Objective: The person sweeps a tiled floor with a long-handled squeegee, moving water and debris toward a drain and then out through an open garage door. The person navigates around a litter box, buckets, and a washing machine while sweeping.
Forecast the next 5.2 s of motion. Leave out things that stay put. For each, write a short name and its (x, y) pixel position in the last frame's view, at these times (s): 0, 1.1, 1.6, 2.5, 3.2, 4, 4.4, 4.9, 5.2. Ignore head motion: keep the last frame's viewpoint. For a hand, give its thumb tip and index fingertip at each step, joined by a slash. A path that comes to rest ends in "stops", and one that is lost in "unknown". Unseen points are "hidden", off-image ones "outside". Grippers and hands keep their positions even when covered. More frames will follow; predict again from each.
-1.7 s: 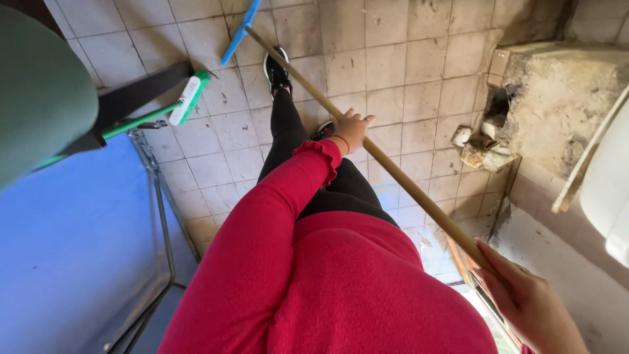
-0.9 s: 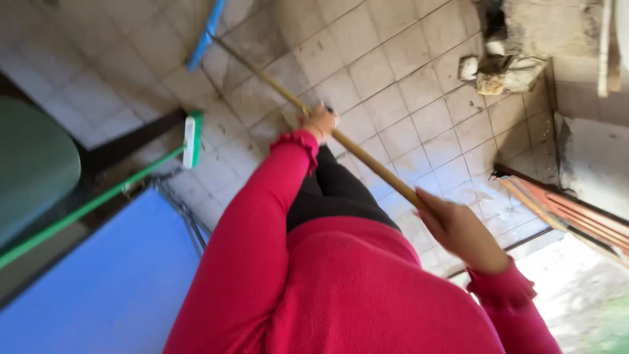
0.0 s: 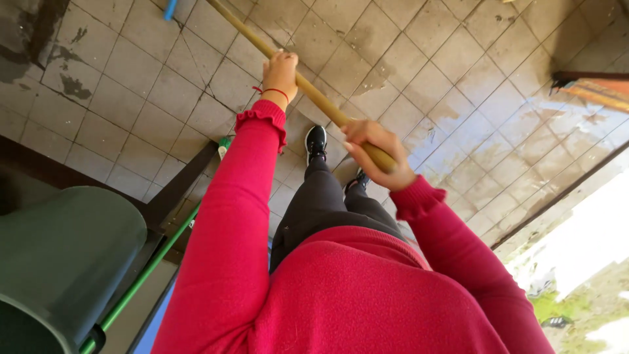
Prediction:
blue floor squeegee with wooden handle: (263, 47) (367, 66) (386, 111) (439, 52) (443, 149) (453, 145) (472, 217) (425, 195) (404, 206)
left hand: (292, 76)/(297, 63) (370, 98)/(371, 92) (369, 149)/(384, 135) (401, 76)/(411, 74) (413, 178)/(419, 176) (426, 152)/(421, 151) (432, 241)/(436, 238) (396, 198)/(394, 193) (374, 193)/(376, 185)
right hand: (352, 149)/(358, 153) (439, 196)/(441, 196) (450, 249)/(451, 254) (428, 141)/(435, 146) (496, 326)/(505, 337) (469, 270)/(472, 269) outside (519, 326)/(514, 332) (525, 315)/(524, 319)

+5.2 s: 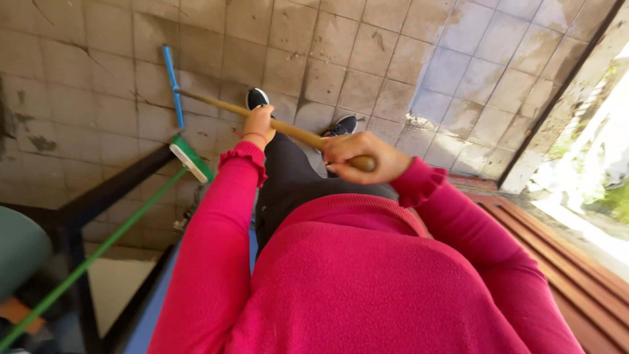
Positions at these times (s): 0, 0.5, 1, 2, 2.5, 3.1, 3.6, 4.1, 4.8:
blue floor squeegee with wooden handle: (242, 111) (405, 107) (418, 87) (226, 27) (386, 22) outside (511, 49) outside (606, 15)
left hand: (277, 123)/(275, 113) (429, 125)/(441, 117) (431, 127)/(441, 120) (282, 75)/(293, 62) (413, 68)/(429, 58) (287, 55)/(291, 37) (480, 91)/(496, 79) outside (484, 68)/(494, 62)
right hand: (331, 168)/(347, 176) (600, 212)/(608, 233) (482, 267)/(499, 282) (324, 93)/(341, 99) (452, 170)/(469, 145) (396, 82)/(401, 95) outside outside outside

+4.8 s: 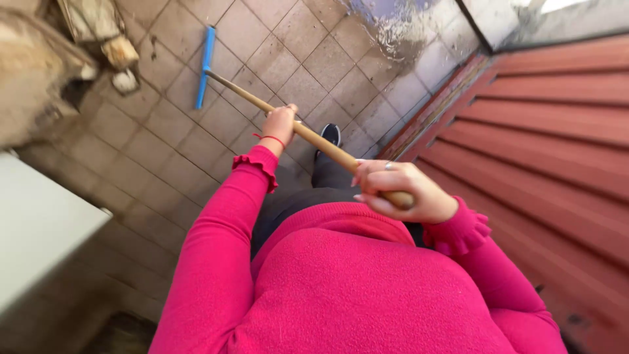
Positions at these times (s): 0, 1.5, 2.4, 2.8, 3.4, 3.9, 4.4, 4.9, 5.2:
blue floor squeegee with wooden handle: (263, 105) (258, 301) (257, 285) (252, 329) (258, 290) (302, 188) (292, 205) (359, 109) (388, 158)
left hand: (293, 126)/(293, 115) (254, 304)/(256, 300) (250, 277)/(252, 274) (238, 337)/(244, 336) (240, 313)/(241, 311) (291, 200)/(293, 199) (285, 231)/(285, 233) (348, 138)/(349, 137) (368, 195)/(369, 194)
right hand: (362, 193)/(377, 201) outside outside outside outside (253, 287)/(267, 269) (252, 324)/(267, 302) (341, 196)/(350, 177) (388, 306)/(398, 280)

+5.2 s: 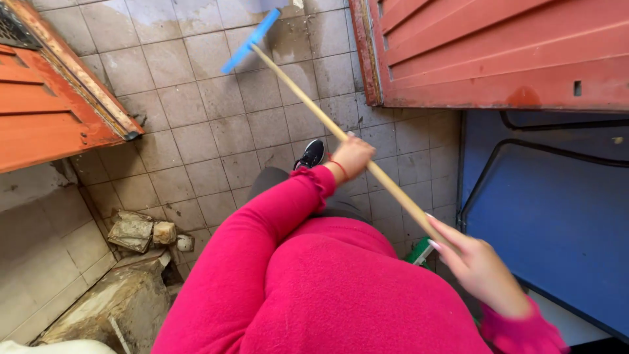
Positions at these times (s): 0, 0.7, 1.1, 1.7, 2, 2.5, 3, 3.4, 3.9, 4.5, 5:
blue floor squeegee with wooden handle: (332, 128) (298, 48) outside outside outside outside outside outside outside outside outside
left hand: (364, 158)/(364, 156) (335, 86)/(335, 90) (262, 22)/(263, 23) outside outside outside outside outside outside outside outside
right hand: (437, 248)/(428, 216) (401, 118)/(391, 99) (324, 1)/outside outside outside outside outside outside outside unknown

